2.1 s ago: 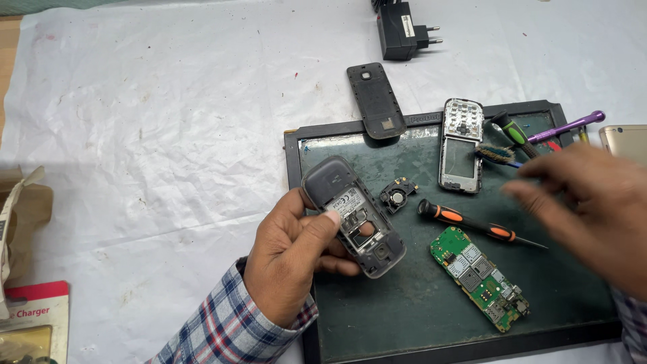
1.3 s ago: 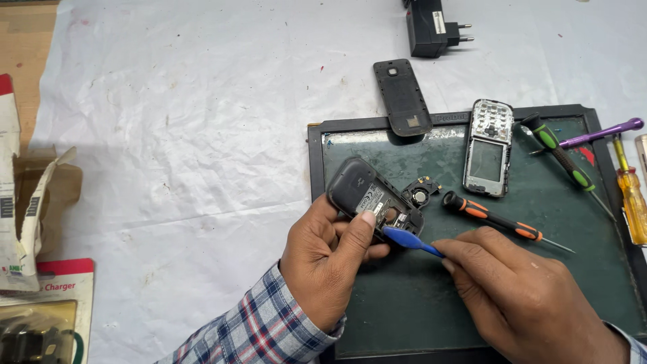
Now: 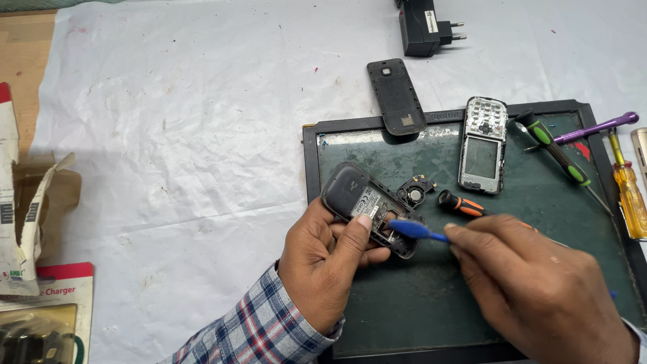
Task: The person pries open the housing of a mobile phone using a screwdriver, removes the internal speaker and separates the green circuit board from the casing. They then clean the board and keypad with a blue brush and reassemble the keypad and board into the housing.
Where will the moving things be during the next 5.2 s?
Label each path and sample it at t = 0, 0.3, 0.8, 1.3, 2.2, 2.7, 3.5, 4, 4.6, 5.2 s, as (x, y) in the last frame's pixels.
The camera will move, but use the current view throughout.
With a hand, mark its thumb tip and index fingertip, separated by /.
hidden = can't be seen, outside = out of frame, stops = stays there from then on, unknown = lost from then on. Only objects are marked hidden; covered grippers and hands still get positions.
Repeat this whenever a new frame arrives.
dark gray phone housing: (373, 209) (368, 205) (363, 202) (364, 204) (386, 228) (382, 226) (384, 221) (381, 219) (378, 212) (375, 205)
blue toothbrush: (480, 250) (476, 262) (481, 253) (486, 247) (521, 224) (477, 277) (481, 245) (475, 252) (478, 258) (556, 160)
left hand: (362, 217)/(371, 205) (354, 210)/(364, 195) (343, 207)/(354, 193) (349, 212)/(358, 192) (360, 228)/(373, 205) (358, 225)/(373, 209) (369, 223)/(379, 211) (368, 223)/(377, 212) (366, 220)/(374, 203) (384, 242)/(374, 184)
right hand: (468, 263)/(458, 236) (456, 269)/(449, 240) (465, 264)/(463, 240) (469, 261)/(466, 237) (512, 227)/(518, 204) (478, 286)/(459, 256) (485, 262)/(473, 230) (472, 270)/(460, 239) (478, 274)/(466, 242) (548, 167)/(551, 148)

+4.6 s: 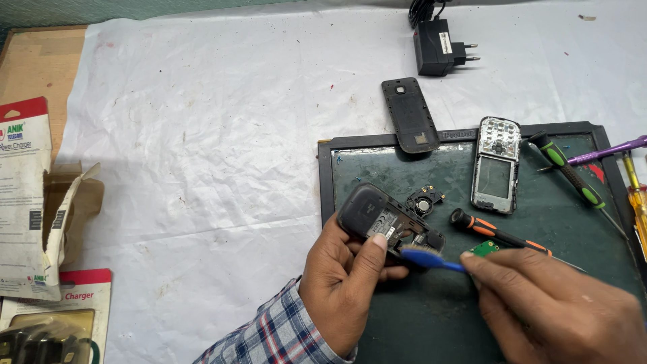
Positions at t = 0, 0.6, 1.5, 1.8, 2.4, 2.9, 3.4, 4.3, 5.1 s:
dark gray phone housing: (389, 227) (388, 221) (429, 252) (431, 256) (430, 247) (443, 232) (444, 238) (430, 230) (395, 228)
blue toothbrush: (490, 277) (570, 182) (586, 200) stops
left hand: (378, 235)/(386, 218) (396, 258)/(386, 199) (424, 303)/(435, 242) (425, 305)/(435, 249) (419, 301)/(424, 244) (420, 283)/(429, 246) (416, 279)/(428, 244) (419, 272)/(420, 247) (378, 235)/(380, 236)
right hand: (490, 293)/(478, 260) (561, 187)/(564, 168) (453, 302)/(452, 267) (448, 305)/(452, 273) (454, 301)/(449, 277) (472, 274)/(459, 233) (476, 267)/(461, 264) (466, 309)/(454, 250) (531, 234)/(540, 208)

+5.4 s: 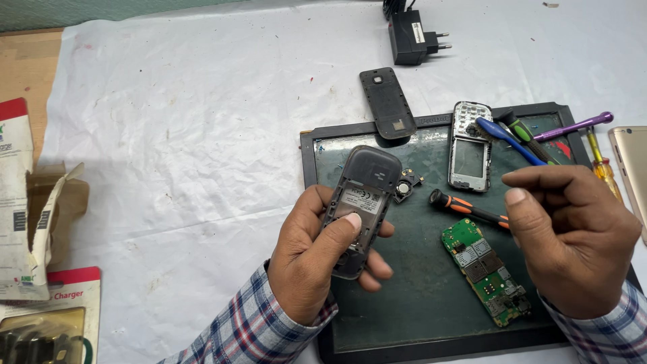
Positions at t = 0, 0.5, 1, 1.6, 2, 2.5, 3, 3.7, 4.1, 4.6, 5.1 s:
dark gray phone housing: (360, 210) (349, 205) (369, 219) (393, 242) (388, 258) stops
black speaker module: (405, 186) (405, 186) (405, 186) (405, 186) (405, 186) (405, 186) (405, 186) (405, 186) (405, 186) (411, 179) (404, 252)
left hand: (347, 215)/(356, 210) (317, 207)/(352, 201) (361, 250)/(347, 225) (368, 278)/(366, 225) (373, 296)/(380, 227) (377, 297)/(379, 215) (381, 289)/(378, 211) (359, 258)/(354, 199) (362, 261)/(357, 194) (387, 260)/(372, 202) (390, 246)/(379, 213)
right hand: (517, 192)/(518, 178) (542, 172)/(540, 161) (517, 211)/(495, 200) (515, 268)/(487, 256) (511, 272)/(478, 260) (511, 272)/(487, 267) (512, 253)/(483, 236) (498, 211)/(491, 179) (443, 204)/(419, 161) (414, 201)/(401, 161) (415, 293)/(398, 217)

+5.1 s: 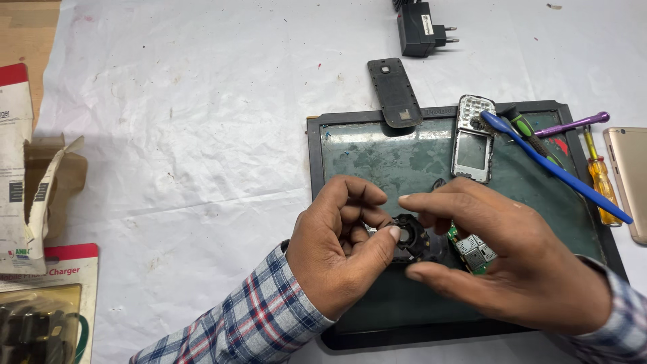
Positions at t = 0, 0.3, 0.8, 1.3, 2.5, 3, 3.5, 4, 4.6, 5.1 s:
dark gray phone housing: (394, 238) (394, 238) (395, 242) (396, 242) (397, 243) (397, 243) (397, 243) (374, 201) (366, 184) (366, 184)
black speaker module: (408, 238) (416, 247) (458, 229) (433, 241) (433, 238) (435, 240) (435, 238) (406, 188) (396, 172) (396, 172)
green circuit board: (474, 253) (474, 253) (474, 253) (474, 253) (474, 253) (474, 253) (474, 253) (480, 259) (476, 253) (418, 241)
small perforated metal shield: hidden hidden hidden hidden hidden hidden hidden hidden (479, 245) (422, 236)
left hand: (393, 232)/(382, 201) (397, 246)/(386, 206) (395, 271)/(395, 189) (391, 275)/(395, 195) (394, 272)/(396, 196) (394, 273)/(397, 195) (395, 273)/(398, 196) (374, 225)/(365, 163) (394, 226)/(367, 180) (394, 224)/(405, 229)
right hand: (416, 278)/(402, 204) (432, 286)/(405, 215) (474, 264)/(459, 201) (446, 278)/(438, 218) (463, 282)/(431, 242) (473, 287)/(436, 250) (473, 283)/(434, 238) (496, 269)/(508, 212) (465, 275)/(488, 208) (482, 215)/(492, 186)

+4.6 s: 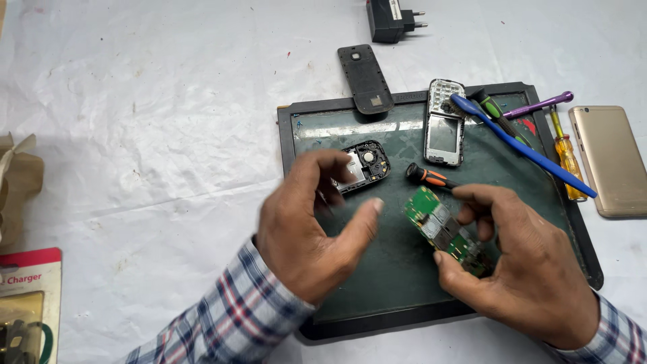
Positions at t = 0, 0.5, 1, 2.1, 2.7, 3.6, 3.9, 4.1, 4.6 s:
green circuit board: (448, 233) (389, 227) (379, 219) (378, 225) (368, 223) (370, 224) (372, 224) stops
orange and black screwdriver: (440, 182) (440, 182) (462, 165) (520, 198) (492, 181) (477, 178) (497, 168) (498, 168) (500, 184)
small perforated metal shield: (453, 226) (397, 221) (386, 215) (385, 222) (375, 221) (337, 56) outside stops
left hand: (370, 213)/(342, 169) (370, 211)/(383, 215) (378, 238)/(376, 189) (378, 240)/(383, 198) (376, 233)/(376, 197) (379, 232)/(376, 199) (379, 237)/(376, 198) (377, 241)/(375, 195) (379, 245)/(380, 198)
right hand: (443, 257)/(462, 190) (457, 198)/(466, 169) (467, 194)/(471, 185) (496, 220)/(498, 197) (485, 200)/(463, 184) (479, 185)/(456, 188) (495, 175)/(472, 182) (493, 175)/(472, 181) (480, 206)/(465, 190)

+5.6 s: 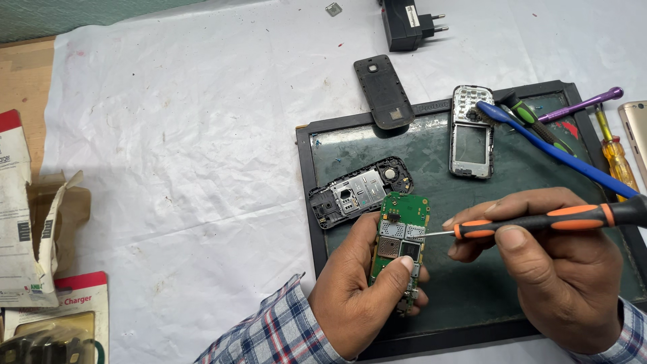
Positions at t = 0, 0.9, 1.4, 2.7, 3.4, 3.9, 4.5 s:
green circuit board: (398, 251) (398, 252) (397, 252) (413, 264) (402, 252) (404, 254) (406, 257)
orange and black screwdriver: (531, 223) (518, 222) (501, 210) (571, 247) (564, 282) (551, 215) (520, 203)
left hand: (405, 260)/(410, 225) (420, 261)/(417, 227) (418, 260)/(416, 233) (426, 282)/(421, 266) (409, 257)/(411, 248) (411, 262)/(413, 254) (411, 262)/(413, 256)
right hand: (514, 230)/(497, 209) (502, 229)/(480, 211) (496, 216)/(462, 208) (545, 251)/(555, 217) (523, 277)/(543, 247) (522, 230)/(512, 205) (505, 215)/(486, 203)

